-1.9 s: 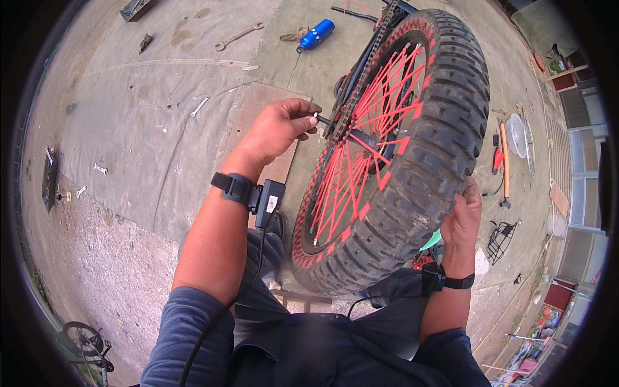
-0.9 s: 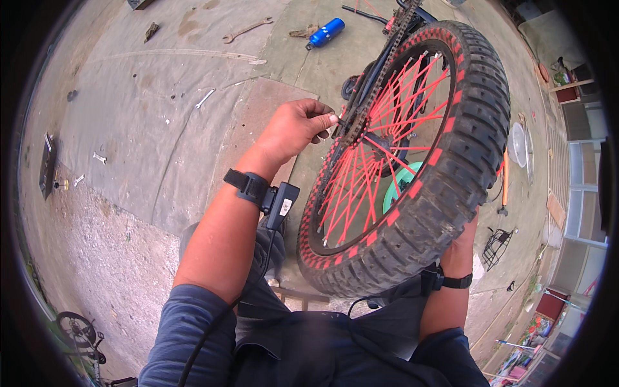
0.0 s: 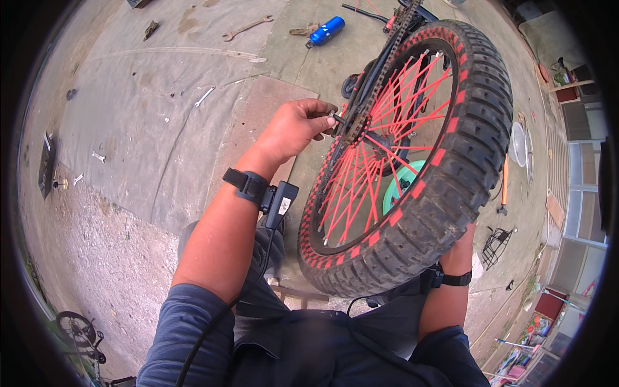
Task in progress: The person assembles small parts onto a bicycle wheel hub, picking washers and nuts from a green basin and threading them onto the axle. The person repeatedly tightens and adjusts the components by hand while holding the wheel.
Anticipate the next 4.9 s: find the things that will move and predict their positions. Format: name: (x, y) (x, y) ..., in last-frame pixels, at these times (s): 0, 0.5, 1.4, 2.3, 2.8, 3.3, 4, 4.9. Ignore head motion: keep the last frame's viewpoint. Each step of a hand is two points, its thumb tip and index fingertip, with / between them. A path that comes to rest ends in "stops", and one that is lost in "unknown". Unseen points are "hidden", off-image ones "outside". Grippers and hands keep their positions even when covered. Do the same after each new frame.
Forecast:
left hand: (334, 120)/(335, 112) (333, 118)/(333, 120) (334, 106)/(329, 128) (330, 115)/(336, 112) (330, 117)/(334, 110) (329, 114)/(332, 115) (335, 106)/(325, 125) (327, 119)/(334, 110)

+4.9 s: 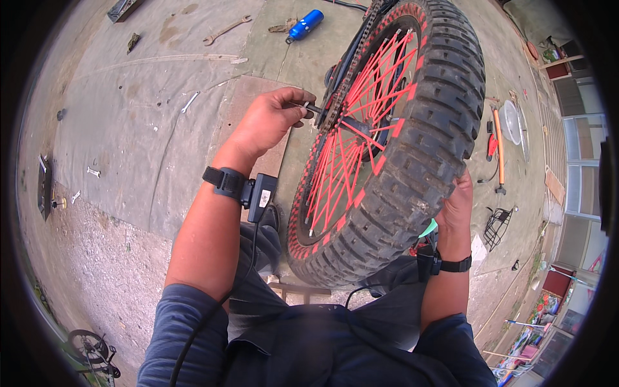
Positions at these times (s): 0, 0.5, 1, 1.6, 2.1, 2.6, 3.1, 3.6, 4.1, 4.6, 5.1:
silver axle nut: hidden hidden hidden hidden (442, 178) (441, 181) (446, 186) (445, 186) (447, 185) (448, 184) (413, 168)
left hand: (305, 111)/(312, 101) (307, 104)/(312, 97) (305, 111)/(310, 100) (298, 87)/(306, 88) (303, 100)/(304, 103) (298, 109)/(306, 98) (285, 96)/(287, 102) (281, 99)/(285, 94) (284, 98)/(289, 93) (289, 94)/(294, 94) (292, 96)/(295, 98)
right hand: (440, 173)/(445, 157) (439, 173)/(443, 157) (438, 173)/(442, 157) (441, 174)/(445, 158) (445, 173)/(449, 158) (440, 185)/(441, 172) (445, 192)/(446, 179) (445, 192)/(446, 178) (449, 192)/(445, 179) (450, 192)/(446, 178) (416, 167)/(414, 156)

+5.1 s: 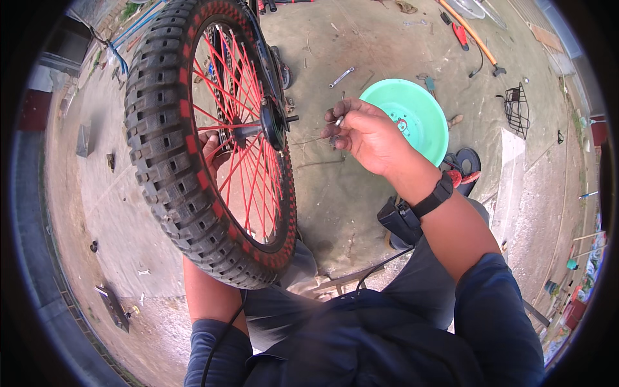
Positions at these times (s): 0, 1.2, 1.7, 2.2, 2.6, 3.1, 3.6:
right hand: (341, 118)/(333, 109) (286, 118)/(292, 126) (309, 100)/(284, 132) (294, 92)/(281, 110) (286, 86)/(277, 108) (266, 115)/(298, 95) (264, 119)/(284, 88)

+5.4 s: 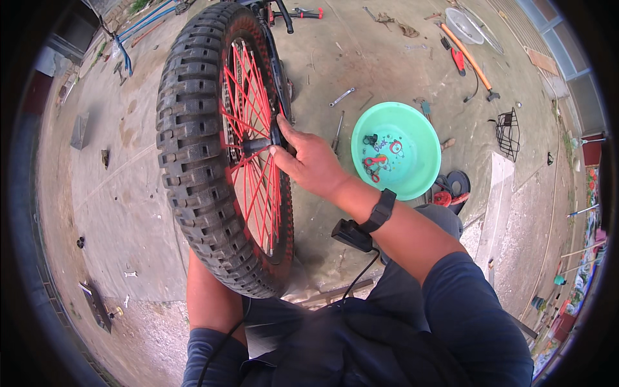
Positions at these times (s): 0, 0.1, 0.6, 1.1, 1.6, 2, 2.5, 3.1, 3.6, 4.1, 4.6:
left hand: (219, 147)/(220, 144) (218, 147)/(219, 143) (223, 149)/(225, 146) (224, 149)/(226, 147) (219, 152)/(222, 150) (215, 152)/(217, 150) (223, 151)/(226, 148) (238, 144)/(241, 143) (248, 138)/(247, 137) (233, 146)/(236, 140) (221, 154)/(225, 144)
right hand: (276, 152)/(283, 120) (275, 152)/(282, 120) (276, 148)/(286, 120) (291, 84)/(298, 103) (277, 94)/(276, 101) (277, 95)/(274, 97) (281, 93)/(277, 93) (298, 90)/(295, 88) (306, 91)/(299, 75) (279, 92)/(297, 74) (271, 90)/(277, 76)

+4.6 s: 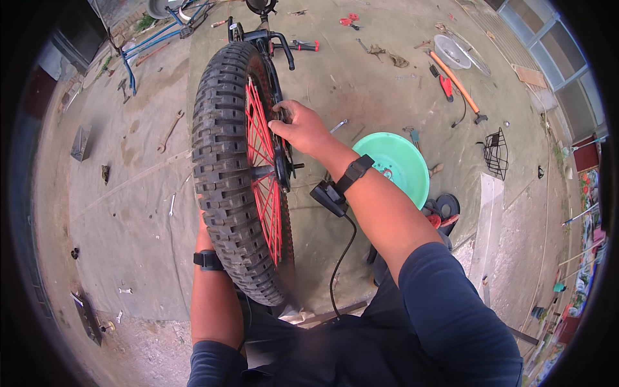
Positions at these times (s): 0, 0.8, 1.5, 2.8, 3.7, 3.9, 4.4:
silver axle nut: hidden hidden hidden (328, 176) (302, 162) stops
right hand: (272, 123)/(277, 110) (267, 125)/(273, 116) (322, 130)/(322, 127) (333, 178)/(325, 171) (303, 168)/(304, 156) stops

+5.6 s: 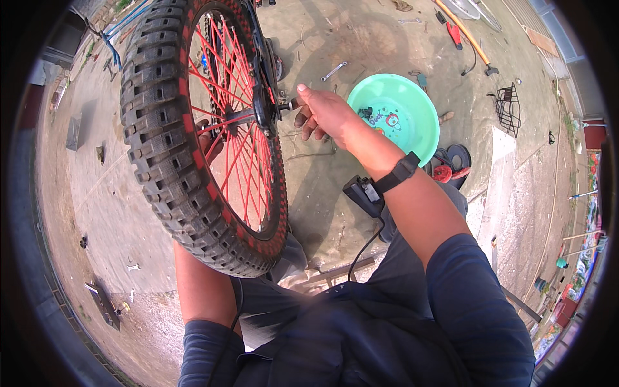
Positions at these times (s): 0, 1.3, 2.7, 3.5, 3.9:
right hand: (301, 83)/(291, 110) (287, 99)/(288, 109) (279, 105)/(282, 106) stops

